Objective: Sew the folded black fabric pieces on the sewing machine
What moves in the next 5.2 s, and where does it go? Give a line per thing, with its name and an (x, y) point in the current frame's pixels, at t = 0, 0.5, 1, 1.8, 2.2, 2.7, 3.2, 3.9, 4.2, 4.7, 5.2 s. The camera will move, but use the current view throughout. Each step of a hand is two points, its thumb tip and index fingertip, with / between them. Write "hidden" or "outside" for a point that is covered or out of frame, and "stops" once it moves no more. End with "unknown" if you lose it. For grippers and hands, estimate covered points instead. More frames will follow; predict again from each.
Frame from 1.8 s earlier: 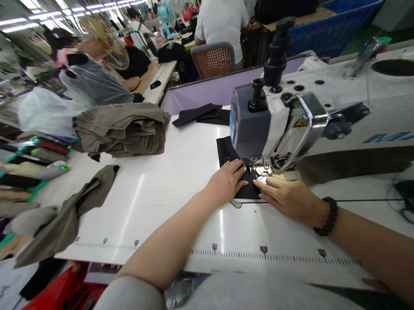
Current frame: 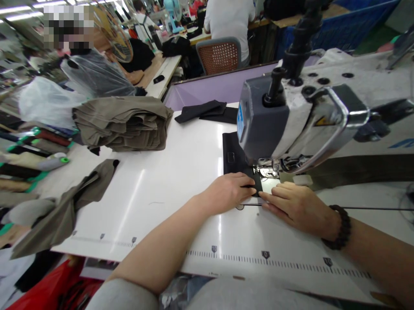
folded black fabric piece: (240, 167) (236, 153) (235, 149) (225, 197) (225, 192) (220, 173) (218, 164) (207, 166) (236, 202) (242, 177) (241, 172)
left hand: (254, 195)/(255, 195) (252, 181)/(252, 180) (250, 176)/(253, 172) (259, 218)/(261, 209) (256, 211)/(258, 203) (250, 191)/(252, 185) (248, 177)/(249, 175) (208, 166)/(215, 141) (214, 193)/(217, 175) (254, 194)/(254, 179) (251, 188)/(253, 175)
right hand: (265, 205)/(262, 198) (262, 191)/(258, 182) (262, 189)/(257, 180) (267, 213)/(266, 208) (268, 215)/(265, 209) (262, 199)/(258, 187) (261, 195)/(256, 182) (266, 195)/(260, 186) (267, 200)/(261, 194) (269, 204)/(262, 196) (266, 199)/(260, 189)

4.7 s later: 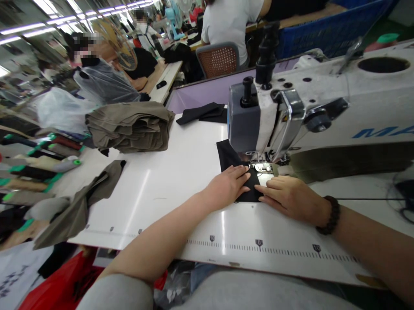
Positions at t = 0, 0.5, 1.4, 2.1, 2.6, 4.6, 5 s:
folded black fabric piece: (237, 173) (234, 166) (231, 161) (226, 146) (225, 144) (216, 189) (217, 188)
left hand: (248, 188)/(249, 175) (246, 182)/(248, 171) (246, 190)/(248, 187) (243, 170)/(245, 170) (244, 170)/(245, 170) (257, 199)/(252, 178) (257, 198)/(251, 178)
right hand: (261, 196)/(256, 190) (259, 192)/(254, 184) (258, 196)/(255, 190) (256, 188)/(251, 178) (257, 188)/(252, 179) unknown

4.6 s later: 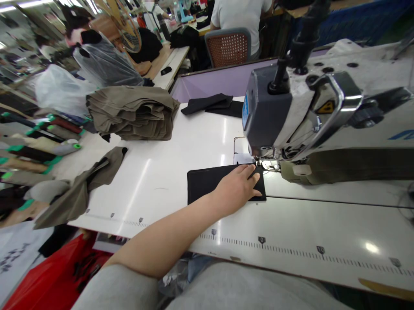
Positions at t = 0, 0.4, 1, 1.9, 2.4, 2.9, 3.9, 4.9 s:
folded black fabric piece: (224, 184) (225, 183) (224, 179) (222, 157) (221, 153) (218, 156) (211, 121) (211, 121)
left hand: (262, 196)/(258, 175) (262, 196)/(257, 175) (255, 203)/(258, 196) (251, 176)/(256, 172) (251, 169)/(254, 167) (251, 171)/(252, 171) (247, 226)/(257, 217) (255, 246)/(274, 237)

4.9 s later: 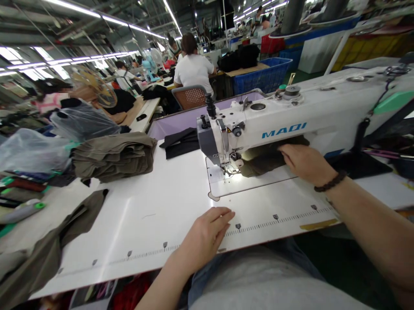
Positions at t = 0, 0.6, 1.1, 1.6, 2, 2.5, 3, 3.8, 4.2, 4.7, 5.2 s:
olive and black fabric piece: hidden (249, 213) (230, 209) (234, 207) (232, 207) (232, 208) (234, 209) (231, 201) (226, 200) (223, 201) (222, 201)
left hand: (227, 224)/(237, 213) (221, 231)/(235, 230) (204, 227)/(212, 226) (206, 227)/(211, 225) (207, 228)/(211, 222) (210, 230)/(212, 224) (211, 232)/(212, 226) (200, 215)/(206, 216) (200, 210)/(201, 198) (199, 210)/(201, 201) (199, 209)/(202, 201)

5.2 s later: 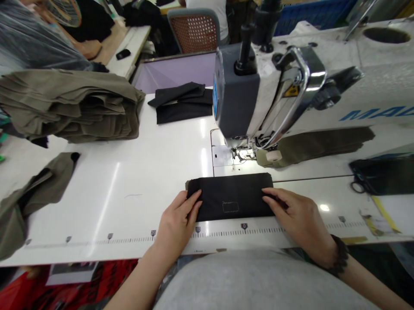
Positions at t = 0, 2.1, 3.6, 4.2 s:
olive and black fabric piece: (230, 196) (233, 199) (231, 194) (222, 157)
left hand: (198, 202)/(202, 191) (196, 201)/(199, 189) (210, 205)/(215, 190) (231, 169)/(231, 157)
right hand: (267, 197)/(262, 192) (262, 199)/(264, 190) (239, 204)/(234, 186) (242, 178)/(237, 169)

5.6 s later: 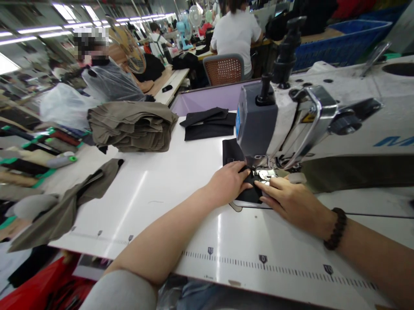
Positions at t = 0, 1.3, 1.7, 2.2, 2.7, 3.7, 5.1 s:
olive and black fabric piece: (241, 171) (239, 167) (238, 157) (237, 151) (236, 149) (222, 193) (217, 166)
right hand: (264, 195)/(257, 184) (263, 204)/(257, 198) (261, 195)/(256, 186) (261, 195)/(256, 185) (261, 194)/(256, 185) (264, 211)/(263, 209) (260, 195)/(256, 184)

